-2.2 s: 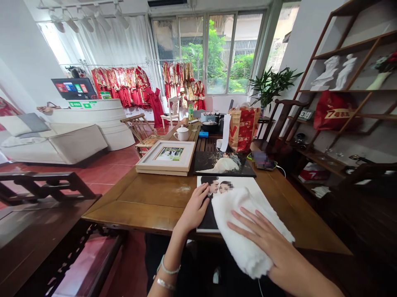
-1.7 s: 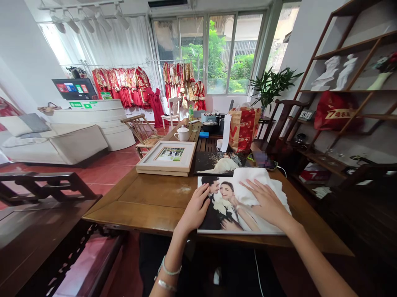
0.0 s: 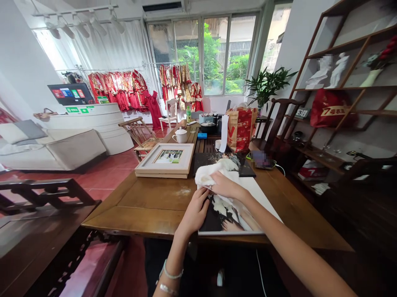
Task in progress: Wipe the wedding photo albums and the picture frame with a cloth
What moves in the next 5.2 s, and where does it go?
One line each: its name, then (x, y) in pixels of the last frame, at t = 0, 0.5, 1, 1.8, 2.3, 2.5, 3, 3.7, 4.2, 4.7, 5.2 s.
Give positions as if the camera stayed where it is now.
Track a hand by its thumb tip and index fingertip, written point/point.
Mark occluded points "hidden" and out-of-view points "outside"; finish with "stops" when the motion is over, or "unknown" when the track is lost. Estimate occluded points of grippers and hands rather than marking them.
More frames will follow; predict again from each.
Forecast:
white cloth: (215, 174) (255, 183) (260, 221) (259, 201) (265, 207) (253, 182) (255, 226) (239, 196) (259, 204) (235, 208) (255, 196)
right hand: (212, 185)/(207, 187) (256, 193)/(245, 182) (278, 252)/(245, 219) (255, 213)/(238, 192) (268, 222)/(245, 199) (254, 197)/(239, 179) (258, 247)/(233, 218) (240, 218)/(221, 194) (259, 220)/(239, 197) (234, 231)/(214, 202) (253, 207)/(241, 190)

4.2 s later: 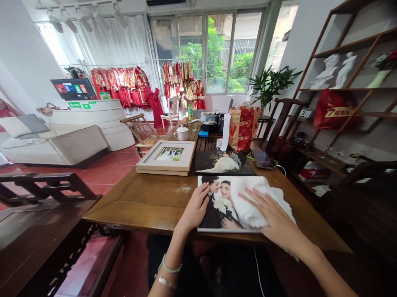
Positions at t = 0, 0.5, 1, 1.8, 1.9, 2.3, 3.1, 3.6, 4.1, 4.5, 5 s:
white cloth: (259, 203) (235, 206) (256, 195) (243, 178) (243, 182) (241, 199) (271, 193) (256, 209) (251, 180) (253, 194) (250, 183)
right hand: (259, 219)/(240, 196) (234, 229)/(214, 199) (254, 206)/(242, 189) (240, 188)/(230, 181) unknown

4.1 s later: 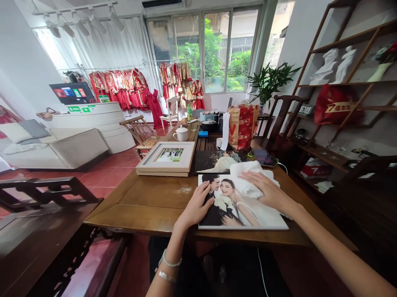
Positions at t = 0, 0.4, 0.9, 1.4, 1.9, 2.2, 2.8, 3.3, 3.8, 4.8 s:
white cloth: (251, 179) (254, 193) (251, 182) (249, 196) (256, 181) (247, 186) (267, 193) (243, 217) (253, 176) (216, 172)
right hand: (260, 196)/(239, 178) (255, 212)/(236, 191) (255, 200)/(237, 181) (249, 215)/(231, 193) (260, 200)/(241, 181) (245, 203)/(229, 183) (264, 209)/(247, 187) (249, 247)/(219, 211) (249, 192)/(236, 176) (214, 180)/(208, 173)

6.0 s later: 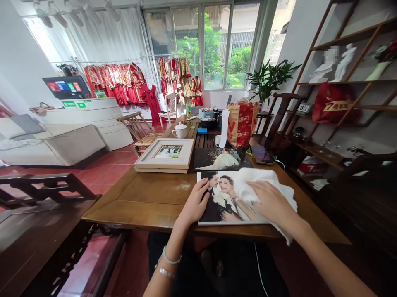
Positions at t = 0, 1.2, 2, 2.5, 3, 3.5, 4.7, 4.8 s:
white cloth: (265, 191) (224, 171) (255, 189) (242, 200) (262, 194) (250, 180) (255, 210) (262, 223)
right hand: (257, 202)/(246, 185) (228, 186)/(213, 175) (243, 206)/(235, 186) (247, 219)/(219, 196) (267, 211)/(243, 191) (260, 199)/(236, 181) (263, 230)/(236, 204) (271, 246)/(242, 218)

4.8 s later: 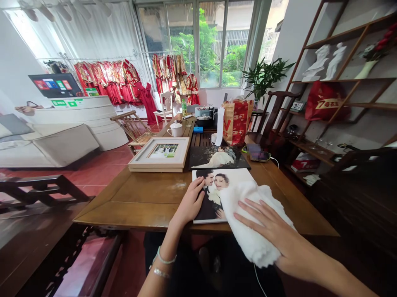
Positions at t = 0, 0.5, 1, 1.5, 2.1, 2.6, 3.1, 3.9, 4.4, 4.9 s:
white cloth: (255, 219) (235, 167) (253, 221) (234, 170) (246, 224) (225, 167) (232, 216) (213, 169) (229, 167) (245, 211)
right hand: (264, 242)/(236, 215) (239, 181)/(224, 168) (260, 243)/(233, 217) (235, 184)/(221, 170) (258, 248)/(226, 220) (228, 182)/(213, 169) (236, 249)/(207, 210) (206, 169)/(202, 171) (231, 174)/(222, 172) (261, 233)/(227, 208)

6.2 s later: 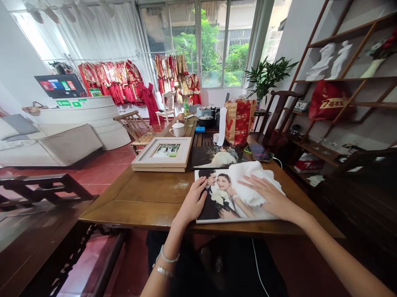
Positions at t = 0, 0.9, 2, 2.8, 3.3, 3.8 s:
white cloth: (253, 182) (259, 207) (259, 204) (246, 190) (209, 166) (244, 167)
right hand: (265, 203)/(239, 183) (267, 232)/(240, 207) (259, 228)/(234, 199) (241, 198)/(229, 183) (206, 173)/(198, 170) (241, 177)/(230, 165)

